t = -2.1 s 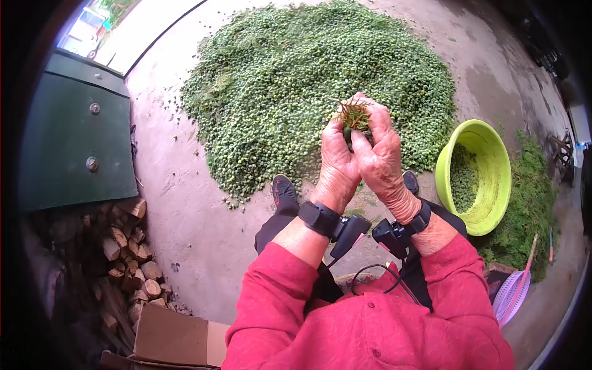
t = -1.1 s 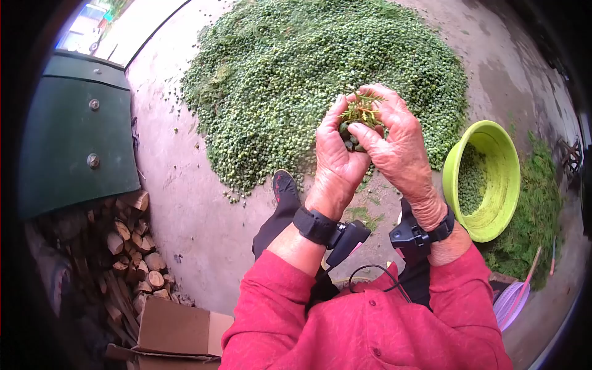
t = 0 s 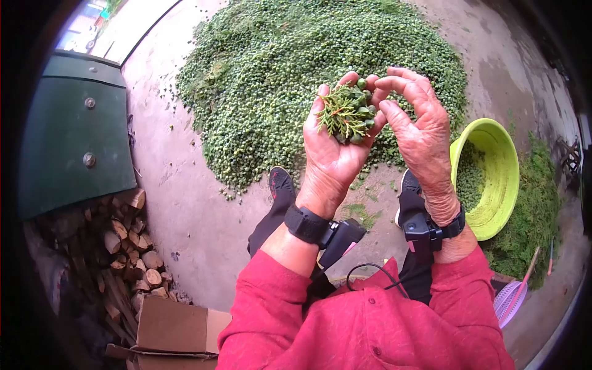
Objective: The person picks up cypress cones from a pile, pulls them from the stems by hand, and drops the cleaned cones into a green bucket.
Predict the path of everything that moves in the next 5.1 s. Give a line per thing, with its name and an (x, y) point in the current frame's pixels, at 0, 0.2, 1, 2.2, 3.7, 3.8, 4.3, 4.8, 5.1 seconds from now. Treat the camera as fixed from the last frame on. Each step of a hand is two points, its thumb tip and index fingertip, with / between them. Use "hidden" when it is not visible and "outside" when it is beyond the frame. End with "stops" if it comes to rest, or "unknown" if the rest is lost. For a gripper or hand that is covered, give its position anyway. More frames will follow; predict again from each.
cypress sprig with green cones: (347, 114) (346, 114) (345, 118) (351, 120) (341, 115) (337, 113) (335, 112) (341, 114) (334, 114)
handful of loose green cypress cones: hidden hidden hidden hidden hidden (391, 112) (391, 125) (386, 123) (397, 124)
left hand: (321, 87)/(352, 74) (322, 89)/(355, 75) (326, 95)/(355, 79) (333, 96)/(364, 84) (319, 91)/(350, 76) (317, 91)/(346, 74) (316, 92)/(343, 75) (323, 93)/(350, 77) (315, 94)/(342, 80)
right hand: (386, 104)/(382, 83) (384, 98)/(381, 76) (391, 94)/(382, 86) (381, 102)/(381, 92) (379, 112)/(375, 103) (393, 102)/(384, 92) (368, 127)/(364, 114) (372, 117)/(371, 106) (393, 103)/(384, 101)

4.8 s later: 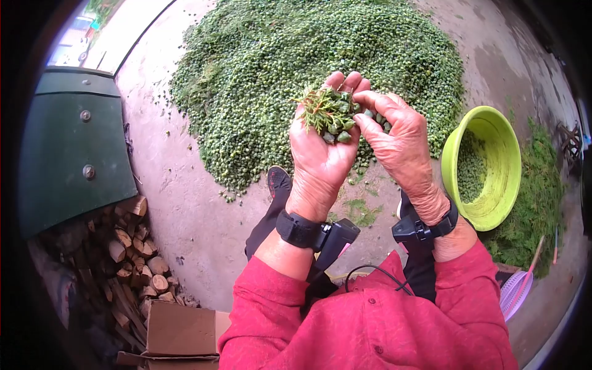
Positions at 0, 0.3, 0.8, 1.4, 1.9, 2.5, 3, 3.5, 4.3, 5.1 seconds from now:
cypress sprig with green cones: (329, 112) (322, 112) (341, 122) (344, 116) (335, 103) (339, 101) (338, 100) (337, 97) hidden (318, 120)
handful of loose green cypress cones: (377, 118) (388, 119) (376, 131) (372, 132) (369, 133) (359, 135) (352, 133) (345, 131) hidden (396, 119)
left hand: (310, 91)/(337, 73) (301, 93)/(329, 77) (327, 96)/(348, 89) (320, 90)/(344, 80) (307, 89)/(346, 74) (317, 88)/(328, 83) (317, 91)/(327, 80) (305, 87)/(325, 78) (312, 88)/(337, 93) (288, 87)/(305, 85)
right hand: (362, 113)/(360, 101) (382, 97)/(373, 95) (348, 124)/(348, 107) (367, 108)/(365, 95) (343, 139)/(349, 112) (335, 142)/(345, 114) (326, 140)/(339, 101) (324, 143)/(330, 110) (336, 138)/(331, 129) (406, 113)/(379, 107)

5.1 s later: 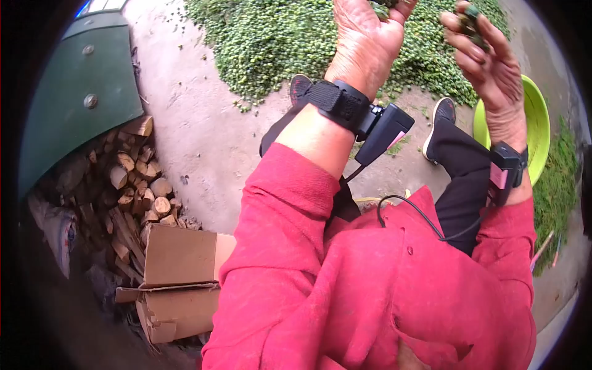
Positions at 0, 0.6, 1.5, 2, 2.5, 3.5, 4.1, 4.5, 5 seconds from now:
cypress sprig with green cones: (381, 6) (225, 8) hidden hidden hidden (321, 57) (344, 72) (413, 100) (425, 166)
handful of loose green cypress cones: (473, 26) (550, 120) hidden hidden hidden hidden hidden hidden hidden
left hand: outside (201, 0)/outside outside (478, 30)/(487, 25) (443, 33)/(440, 25) (320, 31)/(331, 36) (345, 45)/(352, 51) (415, 80)/(418, 80) (423, 149)/(430, 144)
right hand: (483, 24)/(456, 8) (550, 113)/(550, 106) (536, 83)/(535, 76) (484, 79)/(487, 65) (446, 70)/(441, 53) (315, 89)/(310, 90) (343, 91)/(338, 93) (418, 95)/(411, 89) (489, 172)/(450, 131)

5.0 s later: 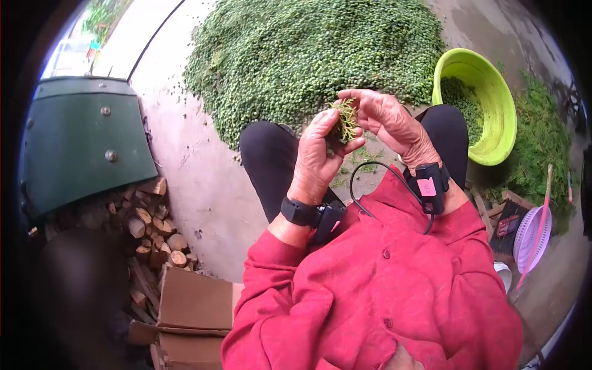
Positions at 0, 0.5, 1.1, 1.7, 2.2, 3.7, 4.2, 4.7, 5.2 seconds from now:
cypress sprig with green cones: (342, 123) (310, 143) (326, 139) (339, 145) (321, 135) (328, 133) (323, 129) stops
left hand: (331, 111)/(339, 108) (292, 124)/(310, 115) (304, 127)/(328, 117) (322, 122)/(342, 118) (305, 115)/(321, 115) (311, 115)/(321, 115) (312, 112)/(322, 109) (311, 109)/(322, 106) (309, 109)/(321, 106)
right hand: (369, 93)/(345, 93) (318, 112)/(306, 114) (345, 102)/(336, 103) (332, 110)/(328, 116) (351, 106)/(344, 95) (342, 118)/(335, 110) (337, 136)/(332, 127) (334, 136)/(332, 127) (330, 131)/(331, 126)

